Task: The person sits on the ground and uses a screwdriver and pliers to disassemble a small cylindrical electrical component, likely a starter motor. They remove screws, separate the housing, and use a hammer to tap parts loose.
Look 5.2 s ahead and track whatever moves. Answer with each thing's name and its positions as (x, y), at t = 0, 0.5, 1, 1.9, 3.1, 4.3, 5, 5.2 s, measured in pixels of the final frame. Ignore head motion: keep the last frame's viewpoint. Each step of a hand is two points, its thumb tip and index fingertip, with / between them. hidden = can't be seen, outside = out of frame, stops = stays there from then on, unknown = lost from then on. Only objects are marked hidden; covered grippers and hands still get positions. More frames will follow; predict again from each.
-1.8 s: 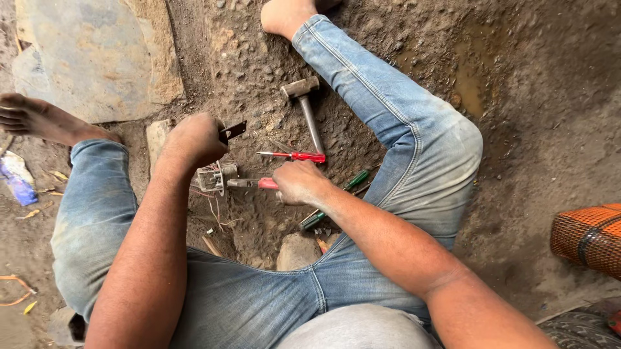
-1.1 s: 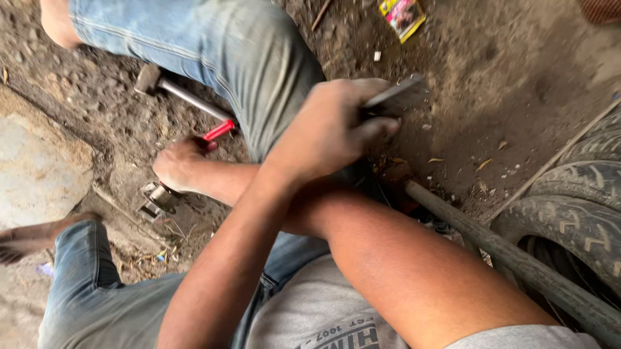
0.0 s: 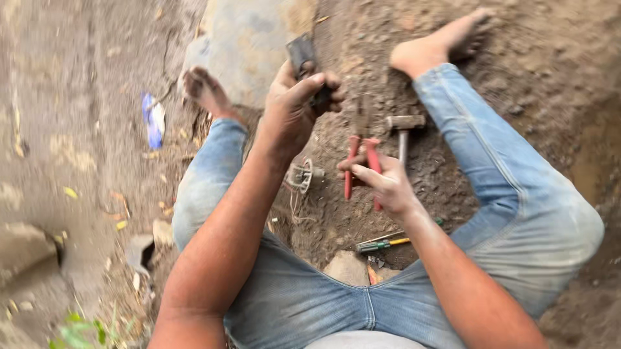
black rectangular plate with hole: (307, 66) (343, 87) (330, 81) (275, 54) (254, 76) hidden (359, 213) (359, 213)
red-handled pliers: (362, 145) (359, 167) (351, 150) (319, 149) (311, 140) (309, 166) stops
left hand: (321, 76)/(317, 65) (324, 72)/(367, 81) (305, 63)/(352, 86) (238, 34)/(282, 53) (223, 45)/(264, 74) (289, 162)/(283, 155) (282, 138)/(278, 123) (278, 138)/(268, 129)
right hand: (357, 171)/(348, 169) (372, 202)/(347, 201) (345, 179)/(344, 186) (324, 177)/(317, 177) (321, 153)/(317, 153) (303, 162)/(300, 159) (315, 131)/(322, 117) unknown

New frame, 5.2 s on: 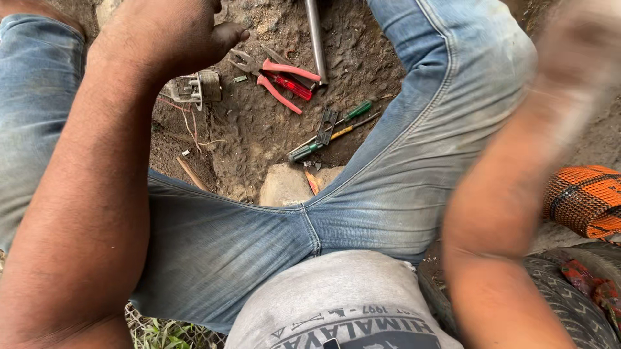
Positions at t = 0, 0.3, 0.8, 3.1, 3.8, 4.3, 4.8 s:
small electric motor with wires: (197, 88) (197, 88) (197, 88) (197, 88) (215, 85) (219, 94) (210, 97)
green-handled screwdriver with yellow shaft: (333, 137) (333, 137) hidden outside (399, 103) stops
left hand: (229, 35)/(210, 20) (234, 41)/(225, 9) (219, 43)/(202, 20) (197, 114)/(177, 68) (197, 95)/(193, 58) (219, 125)/(200, 60) (161, 63)/(157, 51)

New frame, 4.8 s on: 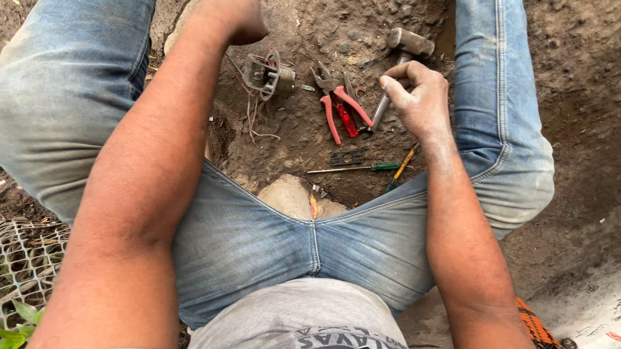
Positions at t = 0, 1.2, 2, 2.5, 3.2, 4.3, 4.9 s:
small electric motor with wires: (269, 76) (278, 80) (352, 12) outside outside (420, 29) hidden
left hand: (251, 28)/(251, 17) (272, 96)/(258, 63) outside outside outside (383, 60)/outside unknown
right hand: (386, 81)/(389, 78) (385, 76)/(386, 73) (381, 72)/(384, 69) (372, 90)/(378, 89) (370, 100)/(377, 97) (369, 104)/(372, 99) (366, 102)/(373, 101)

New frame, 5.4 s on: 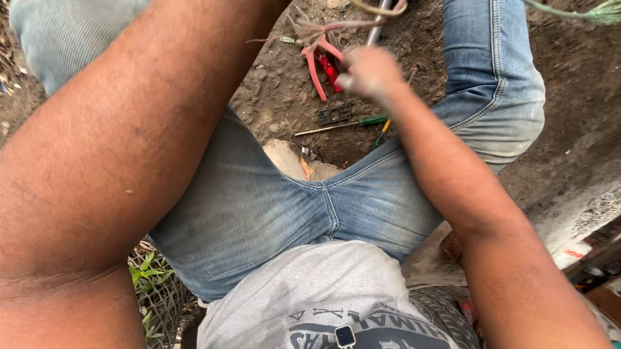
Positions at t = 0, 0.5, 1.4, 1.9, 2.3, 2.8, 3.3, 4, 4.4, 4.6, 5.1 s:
small electric motor with wires: hidden outside outside outside (461, 28) (450, 34) (436, 28) (449, 1) outside outside outside
red screwdriver: (329, 72) (343, 75) (387, 85) outside outside outside outside outside outside outside outside
right hand: (344, 84)/(350, 73) (319, 52)/(307, 38) (408, 92)/(418, 75) outside outside outside outside outside unknown

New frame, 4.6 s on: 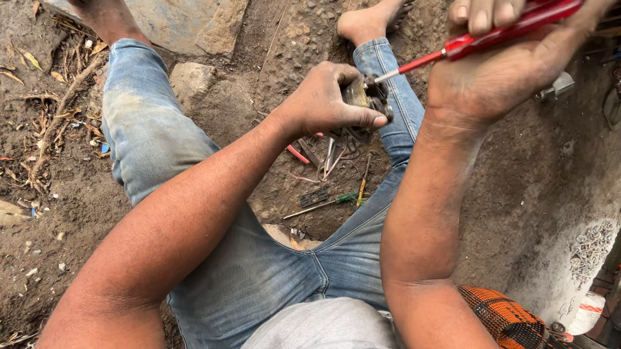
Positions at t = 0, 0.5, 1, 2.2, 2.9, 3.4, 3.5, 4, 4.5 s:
small electric motor with wires: (367, 99) (371, 97) (375, 90) (348, 108) (386, 146) (460, 249) (483, 258) (428, 216) (442, 221)
red screwdriver: (471, 44) (470, 34) (470, 20) (347, 134) (387, 176) (432, 264) (453, 276) (434, 256) (483, 265)
left hand: (378, 126)/(355, 104) (386, 121)/(367, 101) (391, 89)/(363, 99) (359, 107)/(331, 106) (401, 169)/(387, 118) (484, 306)/(505, 256) (488, 312)/(518, 268) (420, 240)/(427, 203) (421, 238)/(441, 207)
right hand: (600, 14)/(511, 32) (586, 7)/(518, 1) outside (336, 126)/(328, 119) (408, 149)/(385, 131) (481, 266)/(420, 201) (499, 281)/(441, 221) (429, 233)/(427, 216) (505, 269)/(493, 262)

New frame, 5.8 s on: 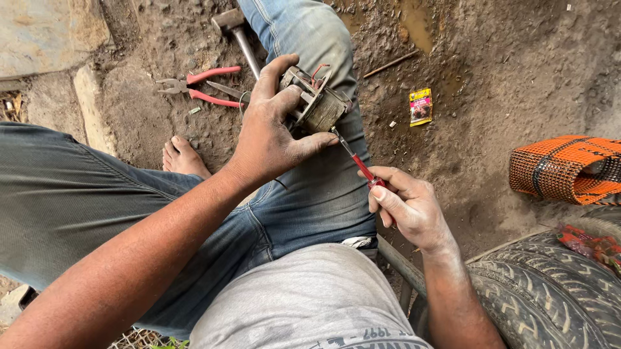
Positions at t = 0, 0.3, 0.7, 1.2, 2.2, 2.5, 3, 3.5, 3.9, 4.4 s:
small electric motor with wires: (314, 101) (314, 99) (319, 104) (321, 109) (305, 110) (307, 112) stops
red screwdriver: (365, 172) (380, 165) (376, 172) (375, 175) (383, 166) (385, 165) (391, 167) (392, 163) (389, 166) (387, 167)
left hand: (332, 143)/(304, 109) (332, 138)/(308, 100) (300, 107)/(306, 104) (301, 113)/(303, 110) (285, 120)/(295, 113) (286, 119)/(294, 116) (293, 120)/(295, 123) (291, 118)/(294, 121) stops
right hand: (375, 188)/(364, 174) (377, 175)/(380, 154) (385, 185)/(380, 165) (384, 191)/(383, 173) (417, 181)/(412, 170) (418, 178)/(413, 165) (427, 173)/(418, 163) (419, 177)/(420, 163) (434, 173)/(422, 159) (418, 181)/(411, 167)

